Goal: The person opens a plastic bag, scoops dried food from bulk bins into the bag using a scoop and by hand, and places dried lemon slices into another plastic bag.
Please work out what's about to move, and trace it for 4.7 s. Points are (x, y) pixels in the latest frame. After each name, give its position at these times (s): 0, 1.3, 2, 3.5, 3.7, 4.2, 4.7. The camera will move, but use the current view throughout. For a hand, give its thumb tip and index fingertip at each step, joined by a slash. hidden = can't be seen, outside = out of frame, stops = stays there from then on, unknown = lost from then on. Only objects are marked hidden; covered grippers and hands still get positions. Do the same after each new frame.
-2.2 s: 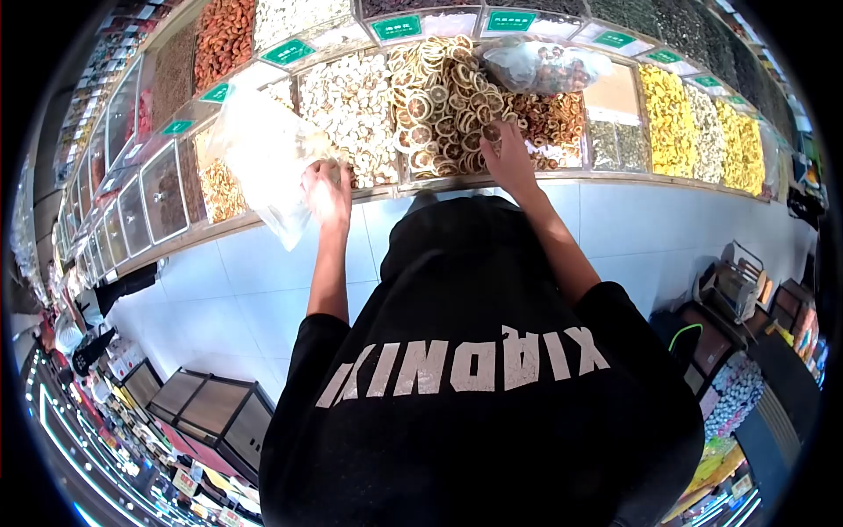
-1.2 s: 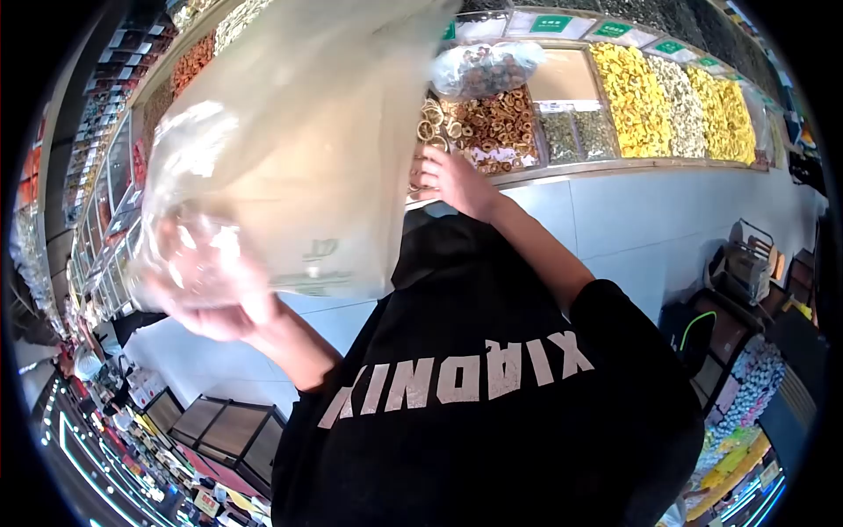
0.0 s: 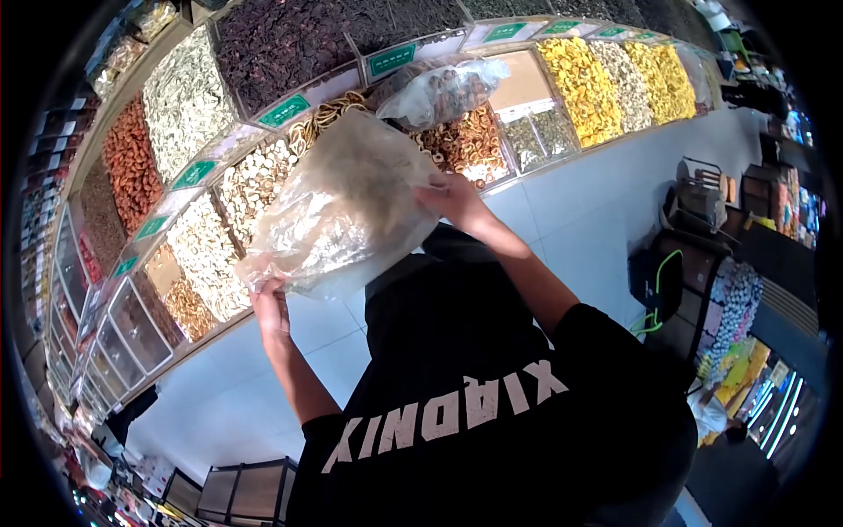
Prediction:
clear plastic bag: (345, 204) (527, 354) (458, 427) (345, 459) (303, 460) (226, 450) (195, 432)
left hand: (276, 280)/(267, 261) (509, 371)/(508, 386) (434, 465)/(448, 467) (306, 466)/(315, 470) (286, 464)/(297, 468) (219, 465)/(229, 470) (206, 449)/(206, 452)
right hand: (421, 192)/(419, 198) (558, 333)/(553, 321) (500, 391)/(502, 386) (347, 446)/(339, 439) (307, 424)/(296, 412) (251, 472)/(249, 459) (227, 462)/(224, 457)

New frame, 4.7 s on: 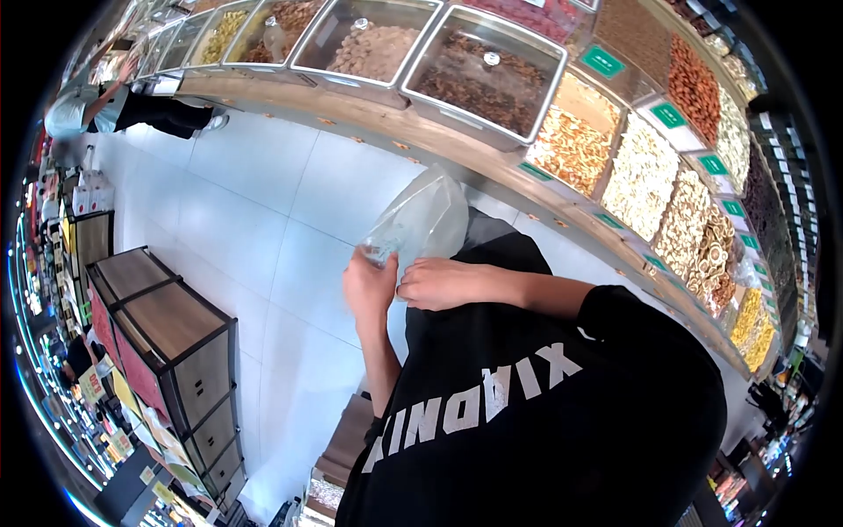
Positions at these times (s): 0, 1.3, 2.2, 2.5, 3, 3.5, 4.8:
clear plastic bag: (421, 221) (211, 91) (213, 73) (224, 79) (223, 88) (226, 79) (211, 90)
clear bin lid with knob: (365, 40) (359, 33) (255, 12) (220, 29) (233, 30) (227, 19) (231, 32)
left hand: (388, 256)/(371, 256) (187, 91)/(187, 102) (219, 75)/(219, 82) (221, 93)/(218, 104) (210, 100)/(206, 109) (218, 78)/(207, 89) (191, 63)/(198, 60)
right hand: (416, 307)/(418, 296) (350, 22)/(364, 15) (252, 14)/(263, 8) (210, 32)/(219, 26) (225, 34)/(230, 29) (232, 50)/(242, 43) (254, 34)/(265, 16)

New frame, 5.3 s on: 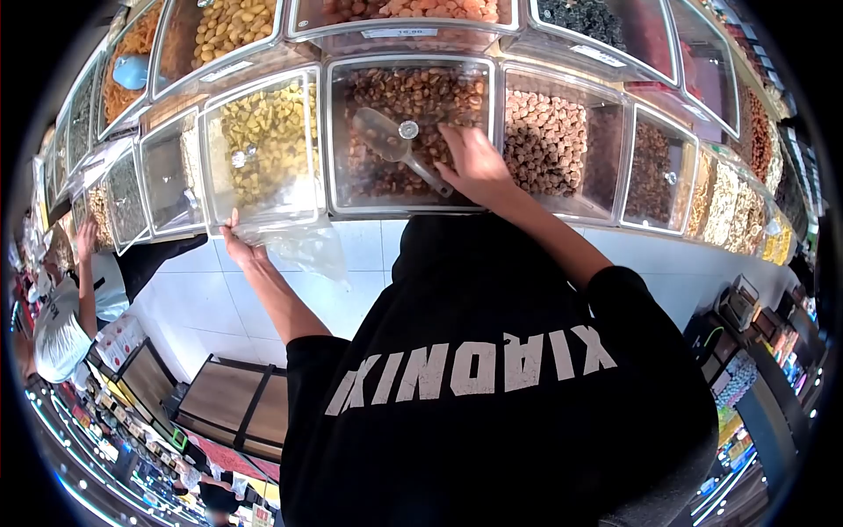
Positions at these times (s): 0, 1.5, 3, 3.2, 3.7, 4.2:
clear plastic bag: (300, 248) (342, 244) (543, 289) (519, 289) (386, 294) (388, 253)
clear bin lid with knob: (410, 133) (658, 66) (675, 54) stops
clear plastic scoop: (390, 142) (390, 142) (390, 142) (390, 142) (388, 140) (410, 136)
left hand: (221, 229)/(231, 214) (281, 234)/(303, 232) (544, 310)/(531, 309) (473, 320)/(468, 316) (337, 326)/(343, 327) (391, 261)/(383, 275)
right hand: (439, 164)/(442, 124) (674, 53)/(682, 45) (558, 267)/(552, 258) (549, 262)/(522, 226) (415, 180)/(427, 162) (453, 176)/(460, 163)

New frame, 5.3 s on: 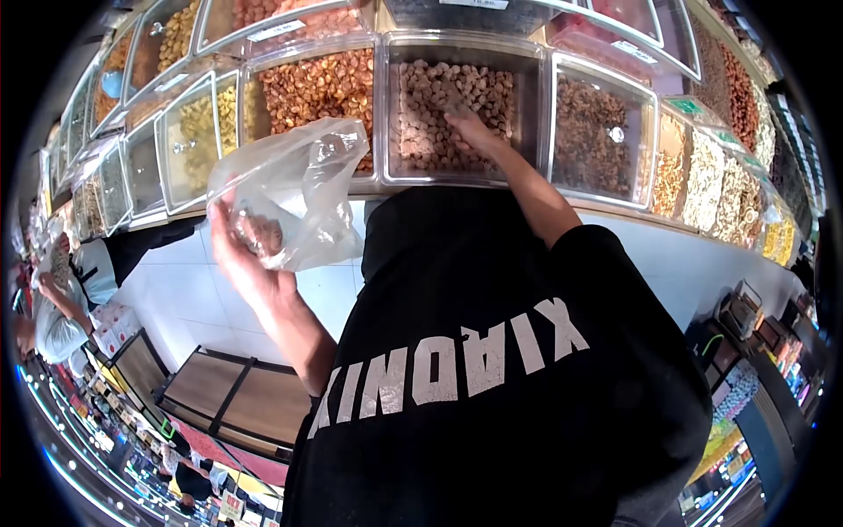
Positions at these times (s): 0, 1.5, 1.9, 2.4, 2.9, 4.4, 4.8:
clear plastic bag: (292, 191) (354, 160) (323, 154) (329, 146) (346, 143) (338, 138) (343, 137)
clear plastic scoop: (441, 103) (377, 137) (477, 77) (455, 127) (438, 121) (529, 91) (467, 90)
left hand: (212, 205)/(235, 179) (273, 128)/(304, 86) (229, 181)/(240, 137) (232, 169)/(247, 125) (257, 164)/(271, 128) (249, 158)/(258, 128) (255, 162)/(266, 129)
right hand: (447, 113)/(449, 123) (433, 166)/(438, 141) (579, 125)/(584, 122) (471, 138)/(490, 151) (454, 131)/(467, 152) (563, 117)/(572, 120) (493, 118)/(493, 110)

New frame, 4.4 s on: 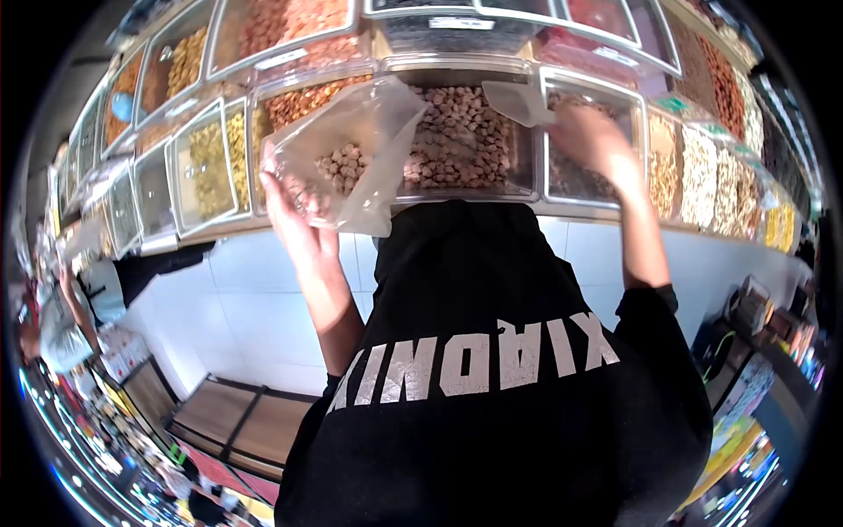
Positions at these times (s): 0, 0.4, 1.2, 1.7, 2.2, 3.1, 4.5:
clear plastic scoop: (518, 104) (462, 109) (447, 138) (467, 140) (425, 126) (498, 112) (483, 133)
left hand: (263, 173)/(271, 147) (269, 177)/(278, 148) (270, 170)/(279, 144) (284, 166)/(293, 140) (292, 165)/(305, 143) (252, 169)/(259, 146) (262, 174)/(268, 148)
right hand: (552, 125)/(561, 127) (488, 135)/(488, 127) (451, 155)/(464, 167) (501, 154)/(499, 167) (507, 130)/(510, 143) (516, 136)/(516, 131) (500, 149)/(504, 144)

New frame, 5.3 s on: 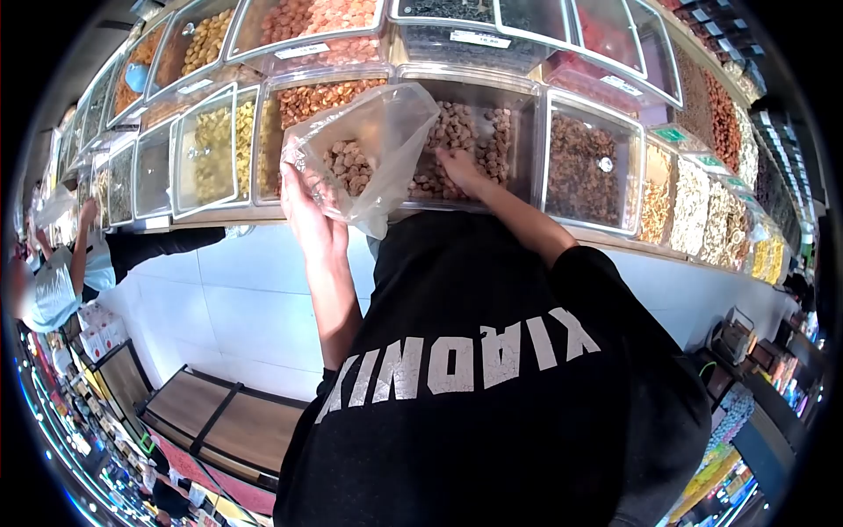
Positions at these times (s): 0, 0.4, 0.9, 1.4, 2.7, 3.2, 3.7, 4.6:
clear plastic bag: (360, 155) (364, 154) (380, 146) (368, 167) (366, 158) stops
clear plastic scoop: (435, 142) (449, 144) (506, 124) (388, 147) (468, 116) (483, 155) (457, 146) (444, 156)
left hand: (284, 166)/(293, 144) (288, 158)/(298, 136) (308, 139)/(321, 117) (288, 161)/(299, 137) outside (316, 147)/(288, 126) (305, 160)/(269, 155) (289, 183)/(264, 179)
right hand: (438, 148)/(441, 165) (465, 151)/(468, 172) (565, 154)/(553, 169) (439, 174)/(447, 166) (484, 138)/(485, 137) (500, 176)/(508, 176) (470, 162)/(476, 161) (451, 169)/(460, 176)

